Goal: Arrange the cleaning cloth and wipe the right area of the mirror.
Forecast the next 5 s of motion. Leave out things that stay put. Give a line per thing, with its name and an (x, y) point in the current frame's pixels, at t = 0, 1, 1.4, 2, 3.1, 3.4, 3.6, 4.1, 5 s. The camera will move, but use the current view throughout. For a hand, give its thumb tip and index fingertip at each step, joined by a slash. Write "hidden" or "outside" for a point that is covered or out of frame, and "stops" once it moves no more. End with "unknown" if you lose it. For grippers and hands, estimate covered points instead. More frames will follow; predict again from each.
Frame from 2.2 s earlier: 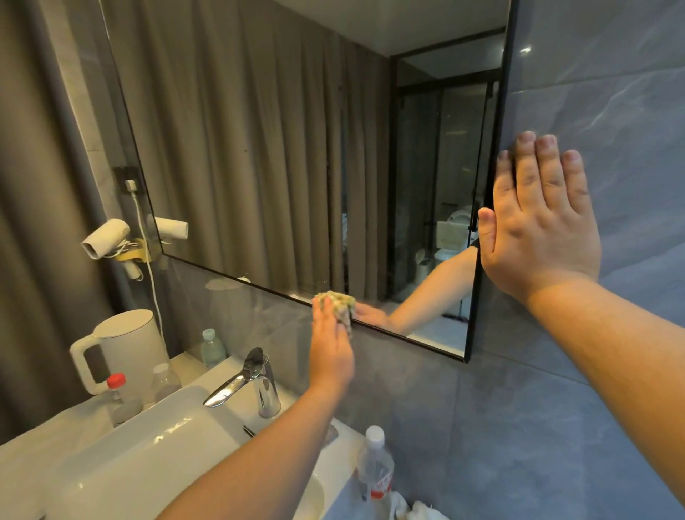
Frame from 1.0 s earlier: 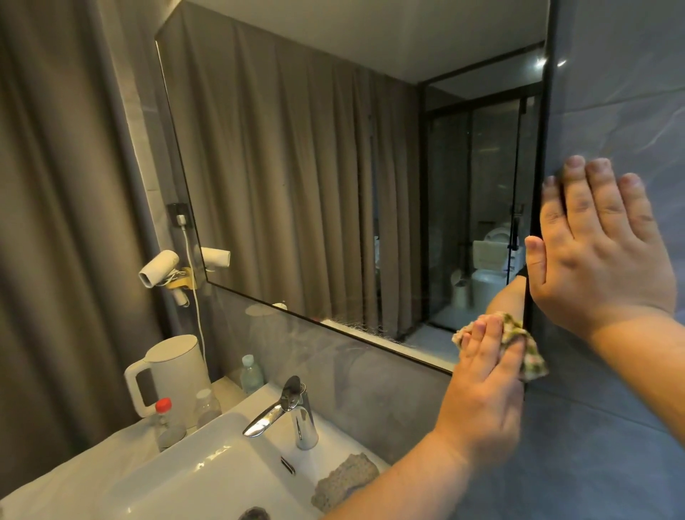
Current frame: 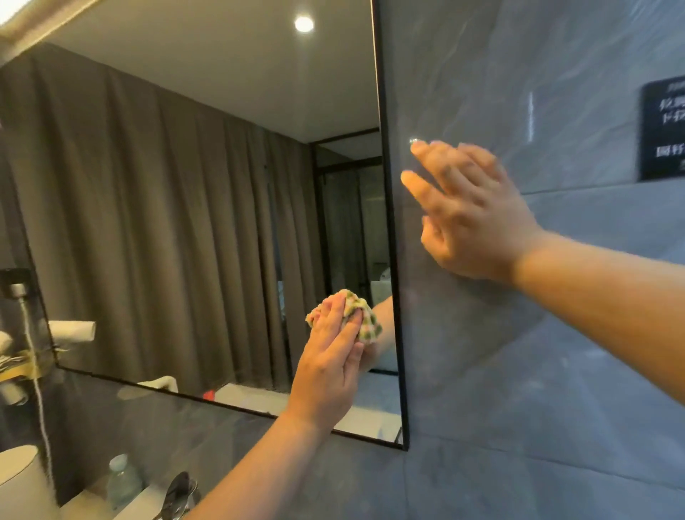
green checkered cleaning cloth: (351, 313) (376, 282) (369, 171) (362, 160) outside outside outside outside (262, 45)
left hand: (358, 337)/(357, 309) (380, 309)/(378, 271) (366, 191)/(364, 161) (356, 179)/(356, 151) outside outside outside outside (259, 60)/(241, 33)
right hand: (433, 213)/(417, 169) (420, 167)/(426, 104) (415, 172)/(426, 105) (432, 119)/(433, 83) (416, 133)/(416, 77) (416, 133)/(415, 74) (415, 134)/(414, 74) (416, 135)/(416, 76) (419, 127)/(420, 68)

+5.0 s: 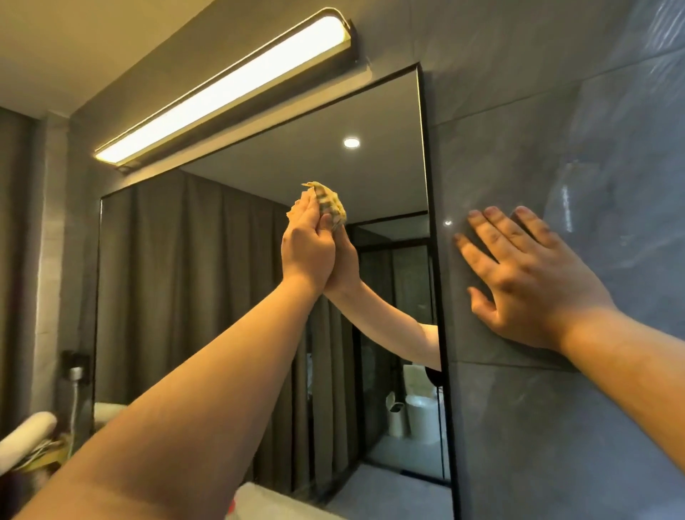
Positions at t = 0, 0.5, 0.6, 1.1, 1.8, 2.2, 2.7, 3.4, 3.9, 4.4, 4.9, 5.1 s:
green checkered cleaning cloth: (326, 203) (370, 288) (376, 310) (380, 388) (240, 406) (291, 436) (386, 491) (277, 493) (283, 516) outside (261, 500) (282, 513)
left hand: (324, 216)/(310, 193) (368, 305)/(360, 283) (375, 325)/(365, 303) (374, 407)/(367, 376) (238, 417)/(247, 410) (291, 452)/(274, 431) outside/(366, 475) (277, 512)/(280, 498) outside outside (264, 516)/(264, 517) outside
right hand: (472, 288)/(469, 233) (453, 335)/(474, 268) (451, 347)/(473, 282) (453, 352)/(472, 286) (451, 350)/(470, 283) (444, 368)/(456, 303) (452, 433)/(460, 364) (452, 443)/(460, 375) (448, 445)/(457, 376) (452, 475)/(459, 401) stops

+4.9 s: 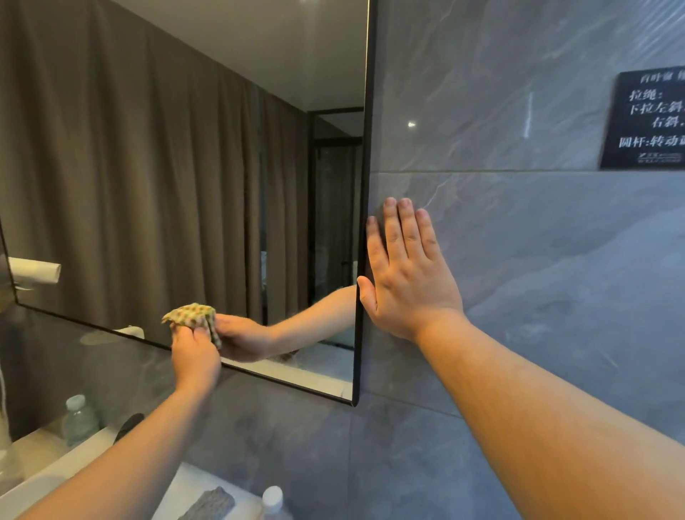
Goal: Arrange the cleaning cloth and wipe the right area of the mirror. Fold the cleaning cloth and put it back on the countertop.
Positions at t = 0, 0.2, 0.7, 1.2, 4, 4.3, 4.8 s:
green checkered cleaning cloth: (194, 318) (213, 326) (319, 356) (309, 365) hidden hidden hidden
left hand: (196, 329)/(198, 332) (221, 340)/(220, 341) (331, 379)/(308, 348) (302, 394)/(300, 360) unknown

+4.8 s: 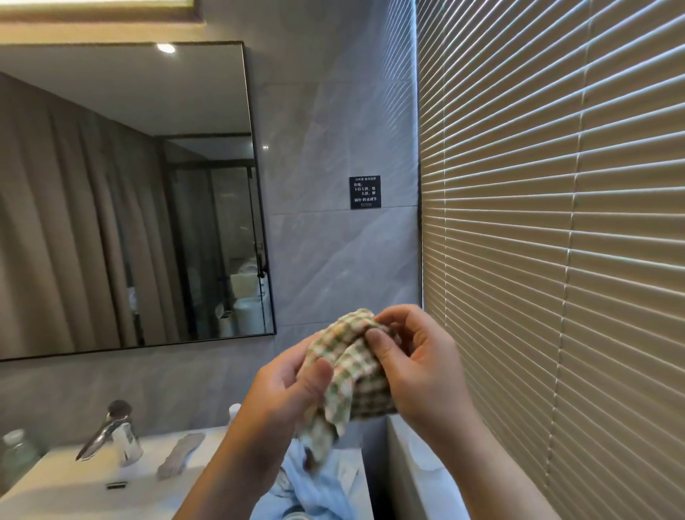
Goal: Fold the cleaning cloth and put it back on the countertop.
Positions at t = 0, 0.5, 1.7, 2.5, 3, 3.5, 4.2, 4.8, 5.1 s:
green checkered cleaning cloth: (348, 375) (314, 370) (299, 433) (365, 428) (337, 400) (337, 390) (334, 330) (325, 357) (317, 419)
left hand: (344, 357)/(354, 333) (308, 353)/(331, 349) (293, 373)/(321, 352) (346, 405)/(366, 426) (323, 381)/(292, 338) (295, 349)/(306, 331) (313, 298)/(326, 302) (301, 337)/(306, 332) (289, 399)/(295, 398)
right hand: (366, 334)/(367, 331) (364, 373)/(359, 355) (343, 402)/(332, 404) (359, 356)/(352, 359) (364, 358)/(365, 325) (384, 372)/(362, 346) (369, 277)/(365, 302) (349, 326)/(341, 331) (349, 374)/(344, 391)

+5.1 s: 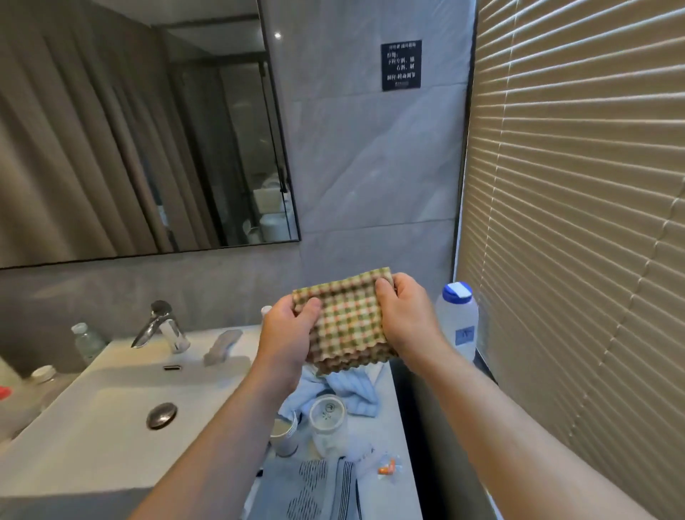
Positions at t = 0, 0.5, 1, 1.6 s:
green checkered cleaning cloth: (346, 319) (324, 505) (287, 511) (300, 501)
left hand: (317, 300)/(323, 300) (291, 469)/(296, 476) (269, 486)/(263, 470) (292, 513)/(289, 477)
right hand: (381, 277)/(374, 293) (350, 480)/(344, 485) (315, 494)/(313, 481) (302, 516)/(318, 484)

